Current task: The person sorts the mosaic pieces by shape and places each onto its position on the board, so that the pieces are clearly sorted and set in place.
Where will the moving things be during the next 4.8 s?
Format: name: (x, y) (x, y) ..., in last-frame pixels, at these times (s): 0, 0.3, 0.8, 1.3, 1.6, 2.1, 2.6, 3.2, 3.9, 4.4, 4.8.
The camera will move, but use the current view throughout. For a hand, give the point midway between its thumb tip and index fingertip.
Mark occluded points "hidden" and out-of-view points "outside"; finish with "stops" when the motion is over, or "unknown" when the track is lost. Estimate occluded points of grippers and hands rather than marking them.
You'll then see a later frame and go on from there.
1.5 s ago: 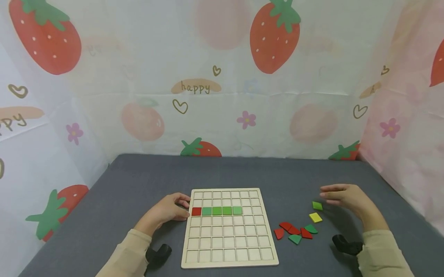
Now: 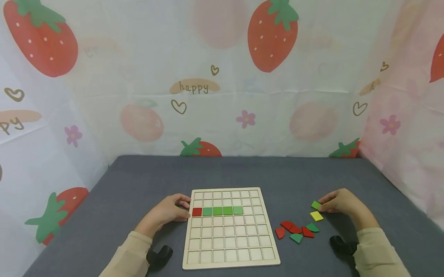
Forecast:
light green square tile: (316, 205) (316, 205) (316, 205) (314, 200) (309, 198) (297, 198) (286, 200) (274, 201) (261, 203) (254, 205) (250, 206)
right hand: (309, 201) (309, 202) (309, 200) (307, 195) (303, 192) (291, 192) (281, 194) (270, 195) (257, 196) (250, 197) (247, 198)

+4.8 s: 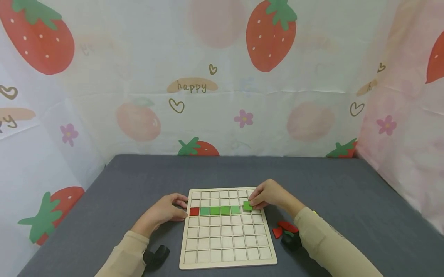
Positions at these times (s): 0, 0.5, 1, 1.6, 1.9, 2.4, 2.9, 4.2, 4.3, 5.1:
right hand: (245, 198) (243, 199) (243, 201) (245, 198) (254, 196) (270, 196) (282, 196) (308, 206) (308, 207) (304, 210)

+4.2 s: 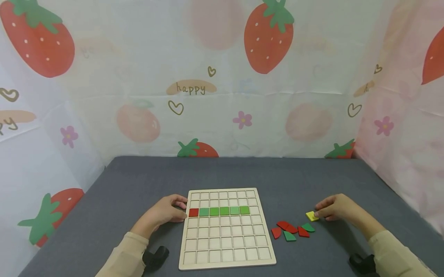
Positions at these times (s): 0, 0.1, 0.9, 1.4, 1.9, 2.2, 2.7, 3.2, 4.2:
yellow square tile: (312, 216) (312, 216) (312, 216) (312, 217) (300, 209) (288, 207) (273, 207) (264, 207) (255, 209)
right hand: (306, 207) (306, 207) (303, 211) (305, 210) (294, 202) (282, 201) (269, 200) (260, 199) (251, 201)

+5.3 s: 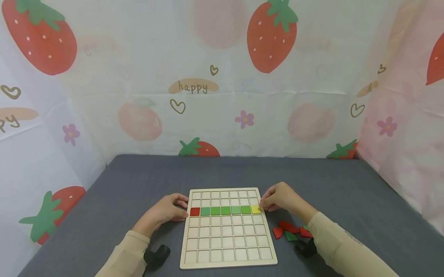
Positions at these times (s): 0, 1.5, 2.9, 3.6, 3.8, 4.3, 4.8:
red quarter-circle tile: hidden (278, 234) (270, 228) (236, 223) (228, 221) (216, 219) (205, 218)
right hand: (255, 199) (268, 221) (264, 219) (233, 214) (226, 213) (216, 212) (204, 211)

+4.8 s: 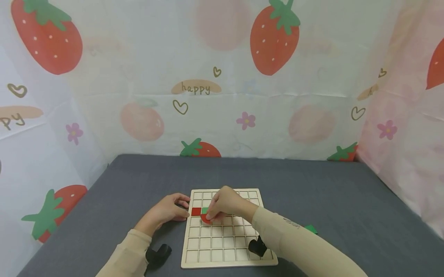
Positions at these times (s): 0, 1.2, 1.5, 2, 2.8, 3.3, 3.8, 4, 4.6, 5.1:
red quarter-circle tile: (206, 219) (197, 220) stops
right hand: (206, 211) (199, 214) (201, 210) (227, 207) (257, 208) (272, 209) (286, 209) (292, 210) (305, 211) (308, 221)

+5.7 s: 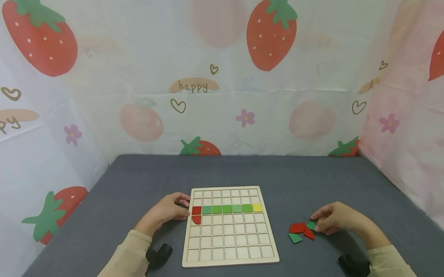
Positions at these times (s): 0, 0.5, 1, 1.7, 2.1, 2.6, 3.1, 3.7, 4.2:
green quarter-circle tile: (312, 226) (312, 227) (314, 225) (284, 217) (258, 213) (236, 212) (220, 215) (208, 216) (207, 218)
right hand: (305, 218) (307, 221) (308, 217) (278, 212) (254, 207) (234, 206) (219, 209) (208, 208) (207, 210)

